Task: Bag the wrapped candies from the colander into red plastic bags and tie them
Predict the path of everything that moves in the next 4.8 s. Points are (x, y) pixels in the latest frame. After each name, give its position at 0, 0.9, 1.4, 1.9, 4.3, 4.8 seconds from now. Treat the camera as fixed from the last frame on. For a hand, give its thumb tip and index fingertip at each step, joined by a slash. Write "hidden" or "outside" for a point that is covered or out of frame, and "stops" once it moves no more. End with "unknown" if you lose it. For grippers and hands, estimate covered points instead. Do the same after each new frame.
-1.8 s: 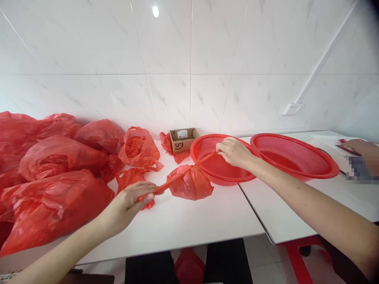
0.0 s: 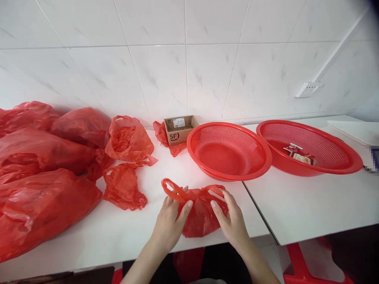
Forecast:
small tied red plastic bag of candies: (200, 215) (198, 208) (198, 207) (198, 213) outside hidden
left hand: (190, 204)/(189, 191) (191, 202)/(190, 187) (192, 201)/(193, 191) (194, 206)/(194, 194) (32, 167)/(2, 141) unknown
right hand: (215, 202)/(215, 189) (201, 199)/(201, 187) (200, 198)/(202, 188) (201, 204)/(200, 191) (272, 187)/(273, 182) (298, 184)/(297, 177)

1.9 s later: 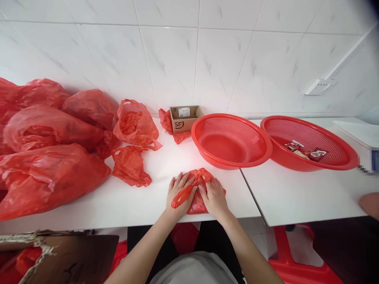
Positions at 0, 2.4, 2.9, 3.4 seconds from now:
small tied red plastic bag of candies: (198, 192) outside hidden hidden
left hand: (195, 187)/(195, 178) (58, 132)/(32, 107) unknown
right hand: (201, 186)/(201, 175) (269, 174)/(270, 171) (294, 173)/(294, 168) (311, 152)/(319, 153)

